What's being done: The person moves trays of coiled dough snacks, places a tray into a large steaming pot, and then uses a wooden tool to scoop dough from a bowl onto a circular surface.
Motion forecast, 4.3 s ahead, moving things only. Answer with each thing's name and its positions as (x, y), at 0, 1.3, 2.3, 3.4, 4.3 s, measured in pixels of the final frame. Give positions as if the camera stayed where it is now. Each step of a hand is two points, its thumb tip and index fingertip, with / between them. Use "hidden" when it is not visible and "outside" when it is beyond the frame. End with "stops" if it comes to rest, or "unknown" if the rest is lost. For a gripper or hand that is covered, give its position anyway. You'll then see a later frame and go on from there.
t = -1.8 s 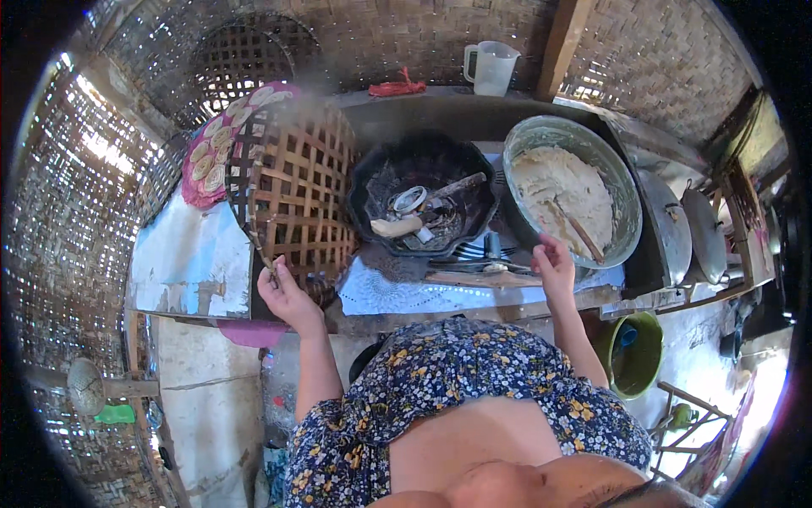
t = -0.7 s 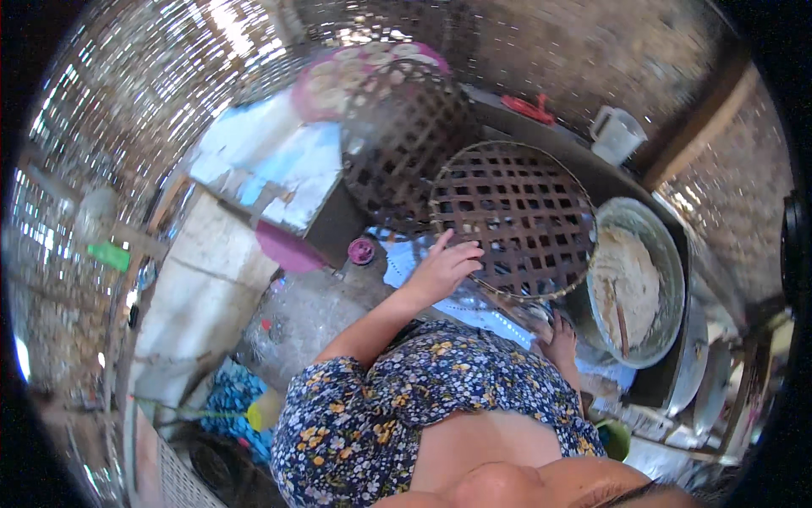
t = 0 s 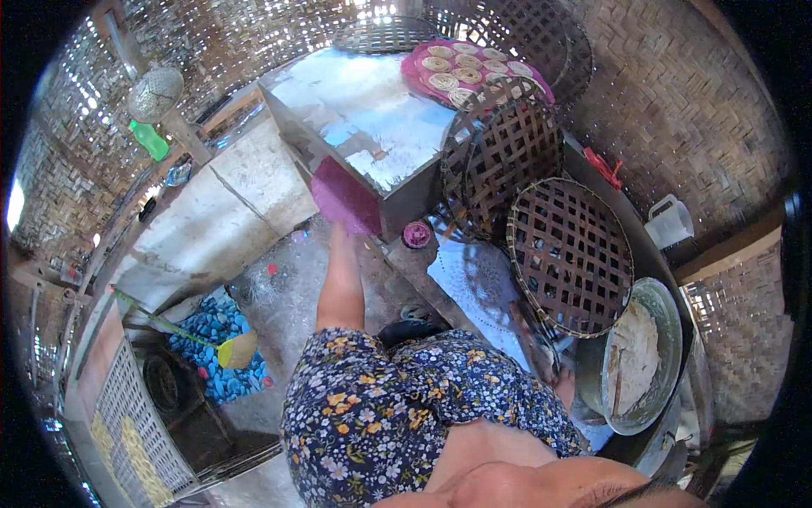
round pink mesh liner: (345, 198) (541, 230) (582, 246) (584, 253) (575, 265)
wooden dough press plunger: (530, 345) (621, 415) (664, 390) (655, 408) (657, 386)
dough press base with metal cylinder: (543, 338) (605, 400) (638, 381) (631, 399) (629, 380)
left hand: (338, 206)/(341, 209) (603, 280)/(598, 266) (543, 197)/(557, 164) (557, 331)/(578, 333) (532, 336)/(547, 333)
right hand: (540, 387)/(564, 364) (563, 461)/(579, 430) (605, 435)/(609, 406) (600, 446)/(600, 423) (605, 434)/(604, 407)

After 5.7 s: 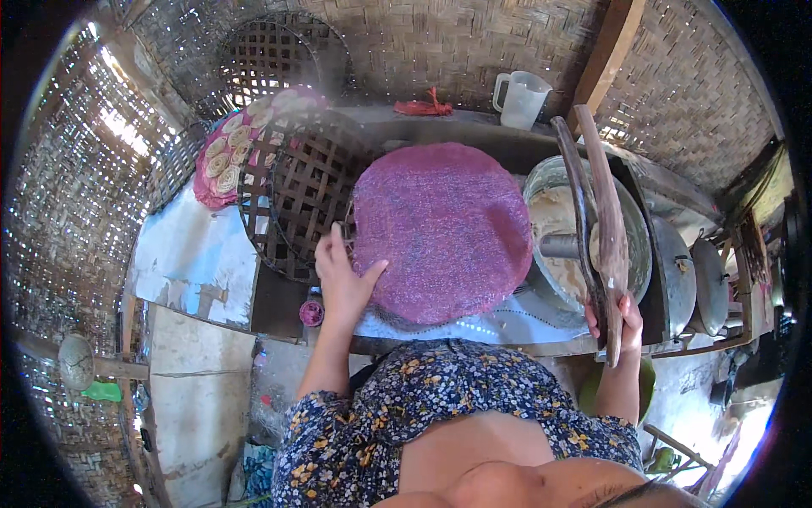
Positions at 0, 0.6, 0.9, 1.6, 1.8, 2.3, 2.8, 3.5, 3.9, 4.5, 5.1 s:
wooden dough press plunger: (609, 231) (591, 236) (593, 240) (526, 228) (517, 225) (517, 215) (524, 217) (554, 239) (543, 226) (574, 218) (550, 187)
dough press base with metal cylinder: (581, 239) (562, 249) (565, 250) (502, 245) (503, 240) (501, 231) (508, 230) (533, 246) (523, 232) (554, 224) (524, 191)
left hand: (383, 269)/(339, 225) (363, 275)/(325, 245) (356, 272)/(321, 244) (393, 104)/(450, 85) (400, 127)/(444, 110) (380, 106)/(424, 83) (357, 86)/(408, 67) (446, 99)/(498, 105) (518, 209)/(522, 214) (484, 215)/(480, 224) (543, 227)/(549, 179)
right hand: (633, 300)/(590, 299) (619, 306)/(579, 303) (622, 307)/(582, 304) (579, 252)/(546, 282) (561, 248)/(552, 281) (566, 254)/(568, 279) (571, 267)/(563, 248) (587, 302)/(582, 283) (581, 289)/(578, 271) (603, 274)/(586, 273) (581, 251)/(555, 252)

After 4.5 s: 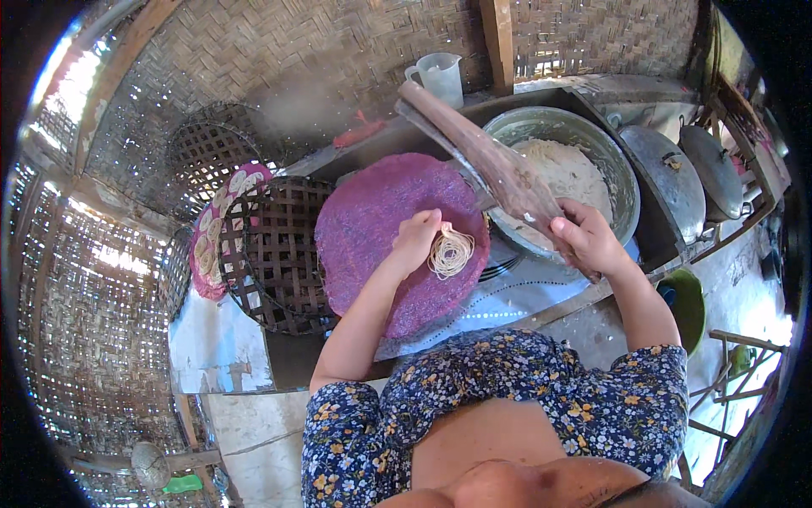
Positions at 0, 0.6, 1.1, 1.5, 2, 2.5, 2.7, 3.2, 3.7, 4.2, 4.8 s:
wooden dough press plunger: (505, 178) (455, 164) (542, 233) (662, 194) (559, 174) (509, 241) (499, 247) (496, 259) (499, 261) (515, 229) (492, 236)
dough press base with metal cylinder: (487, 193) (433, 179) (499, 186) (446, 214) (461, 179) (437, 201) (431, 211) (443, 230) (463, 212) (510, 184) (491, 175)
wooden spatula: hidden (579, 227) (579, 227) (579, 227) (575, 212) (573, 203) (589, 194) (579, 205) (572, 220) (596, 174) (609, 147)
left hand: (435, 210)/(441, 219) (473, 202)/(454, 156) (493, 230)/(481, 224) (470, 233)/(459, 202) (517, 190)/(501, 148) (471, 218)/(460, 176) (474, 234)/(462, 195) (474, 246)/(463, 216) (484, 233)/(470, 194) (526, 197)/(512, 165) (502, 187)/(491, 172)
right hand: (554, 219)/(548, 223) (510, 210)/(497, 220) (528, 281)/(533, 260) (702, 167)/(725, 137) (604, 189)/(601, 182) (588, 222)/(587, 220) (611, 208)/(611, 207) (596, 213)/(597, 213) (602, 223)/(604, 221) (622, 198)/(605, 169) (634, 160)/(637, 145)

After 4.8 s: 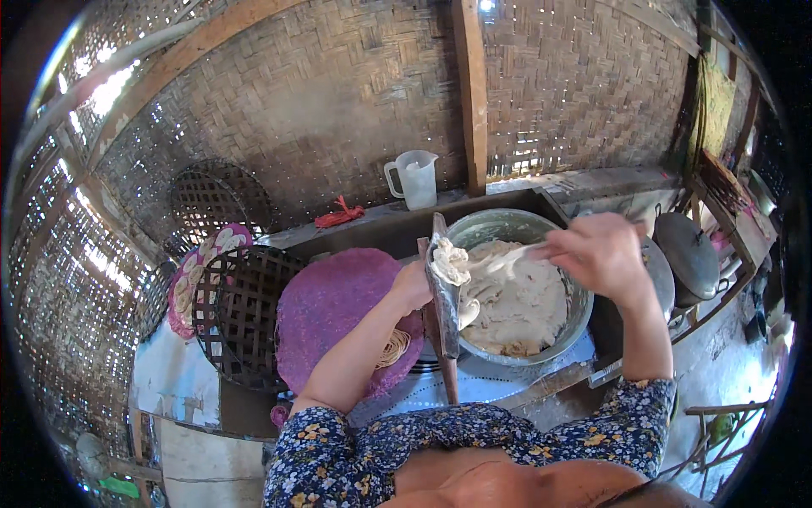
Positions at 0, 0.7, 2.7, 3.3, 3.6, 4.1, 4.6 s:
wooden dough press plunger: (439, 328) (437, 325) (443, 328) (436, 339) (452, 313) (460, 320) (454, 326)
dough press base with metal cylinder: (444, 273) (442, 276) (447, 261) (443, 275) (448, 255) (455, 255) (444, 258)
wooden spatula: (523, 253) (515, 252) (520, 263) (504, 264) (486, 261) (485, 262) (497, 260)
left hand: (452, 285)/(445, 270) (448, 282)/(439, 268) (446, 272)/(445, 268) (453, 278)/(444, 273) (448, 264)/(443, 256) (454, 267)/(450, 259) (449, 283)/(454, 259)
right hand: (562, 260)/(564, 246) (554, 255)/(555, 239) (549, 277)/(553, 260) (523, 280)/(521, 269) (508, 284)/(515, 271) (504, 284)/(511, 276) (517, 285)/(525, 274)

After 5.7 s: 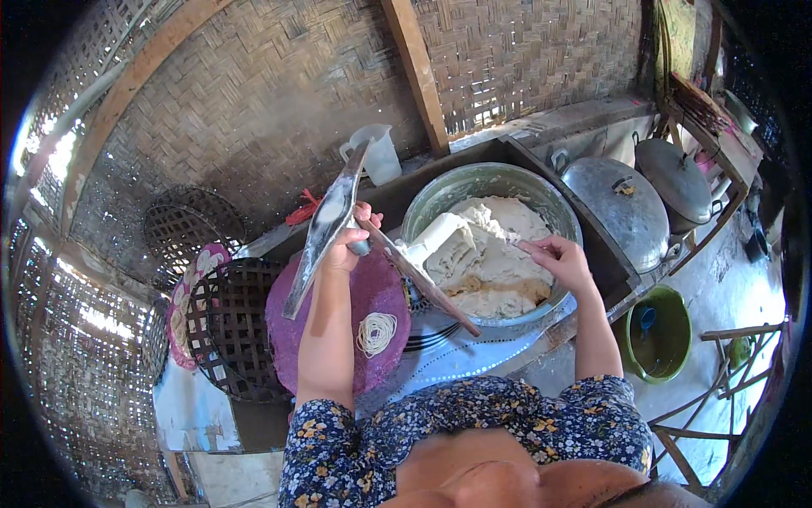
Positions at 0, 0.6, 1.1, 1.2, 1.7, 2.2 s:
wooden dough press plunger: (414, 271) (442, 275) (428, 244) (428, 236) (429, 234) (428, 248)
dough press base with metal cylinder: (332, 218) (361, 204) (331, 203) (330, 197) (354, 199) (330, 207)
wooden spatula: (505, 236) (433, 221) (474, 250) (476, 249) (516, 221) (519, 254)
left hand: (362, 236)/(361, 216) (375, 218)/(380, 204) (353, 210)/(351, 196) (362, 208)/(359, 190) (395, 217)/(379, 183) (369, 219)/(361, 192)
right hand: (535, 256)/(538, 248) (476, 240)/(471, 229) (507, 272)/(503, 263) (510, 272)/(507, 264) (536, 248)/(535, 244) (521, 273)/(529, 261)

